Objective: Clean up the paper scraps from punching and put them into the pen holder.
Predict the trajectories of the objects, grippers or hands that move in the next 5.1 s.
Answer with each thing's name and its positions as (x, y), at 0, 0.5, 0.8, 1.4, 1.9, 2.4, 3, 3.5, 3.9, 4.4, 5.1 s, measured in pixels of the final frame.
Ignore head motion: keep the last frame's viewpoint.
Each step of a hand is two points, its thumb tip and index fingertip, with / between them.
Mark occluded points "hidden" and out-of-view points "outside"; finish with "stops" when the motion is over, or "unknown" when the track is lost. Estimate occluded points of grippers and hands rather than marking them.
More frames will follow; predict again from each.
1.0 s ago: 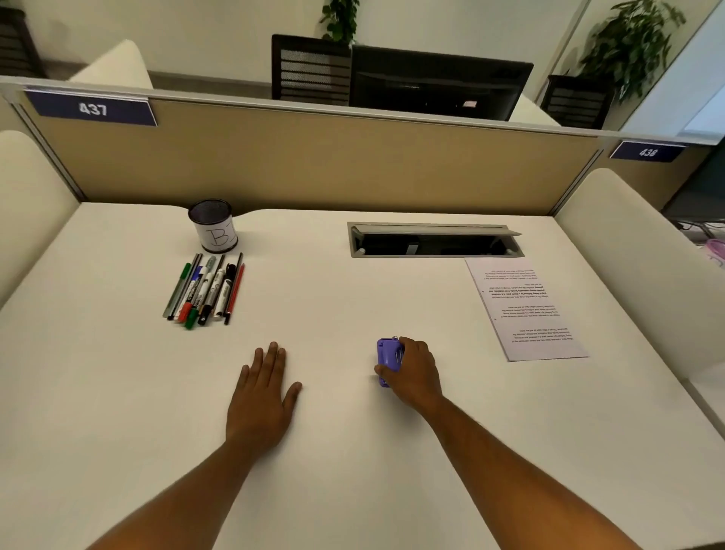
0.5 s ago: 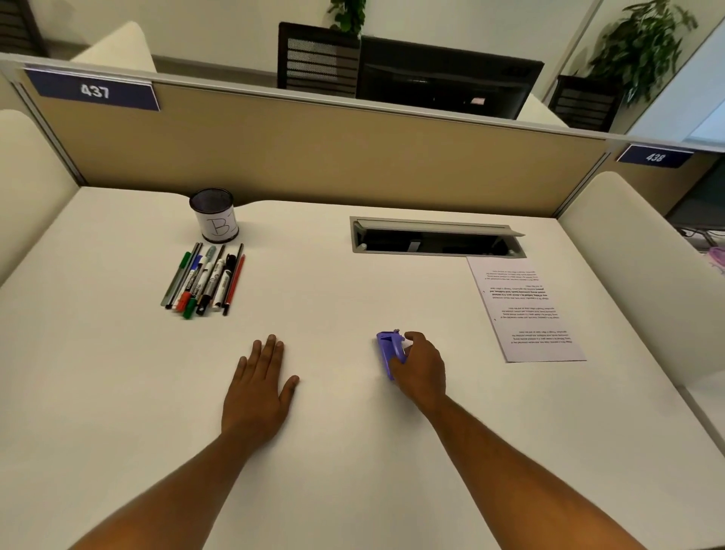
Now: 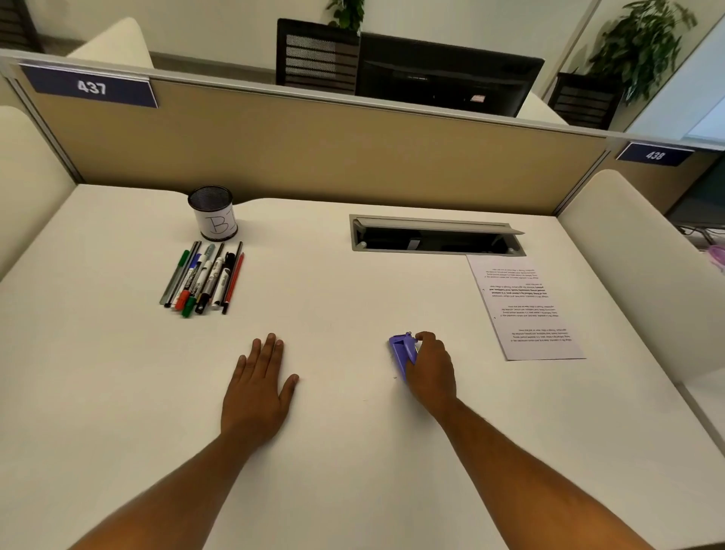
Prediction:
purple hole punch: (404, 355) (431, 356) (429, 353) (431, 359) stops
right hand: (409, 361)/(420, 339) (425, 360)/(442, 345) (417, 353)/(441, 342) (403, 369)/(387, 346) (409, 394)/(396, 372) (398, 379)/(401, 381) (428, 394)/(407, 382) (416, 388)/(418, 393) (406, 385)/(410, 384) (400, 366)/(399, 376) (406, 372)/(400, 371)

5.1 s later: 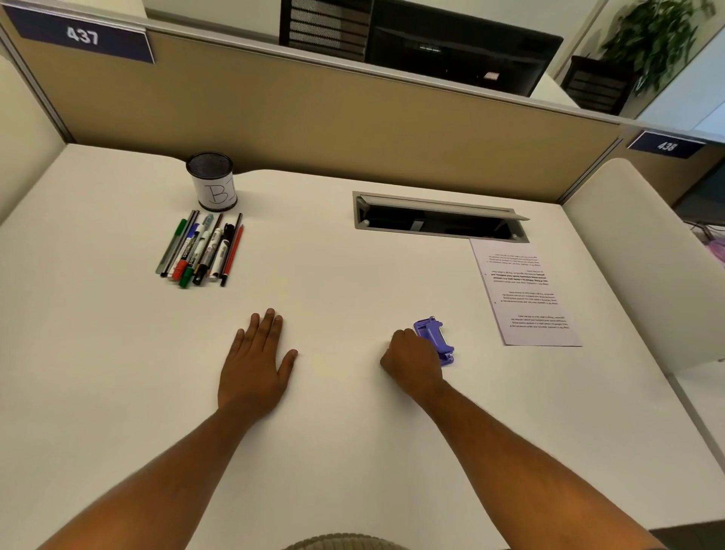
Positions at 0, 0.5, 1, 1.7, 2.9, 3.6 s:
tiny paper scraps: hidden hidden (399, 355) (353, 314) (208, 153) hidden
left hand: (289, 351)/(274, 316) (289, 351)/(274, 317) (291, 351)/(275, 317) (219, 336)/(197, 309) (163, 304)/(129, 275) (163, 301)/(129, 274)
right hand: (406, 352)/(399, 351) (411, 358)/(415, 360) (397, 343)/(392, 341) (353, 316)/(345, 311) (225, 164)/(209, 158) (223, 162)/(202, 153)

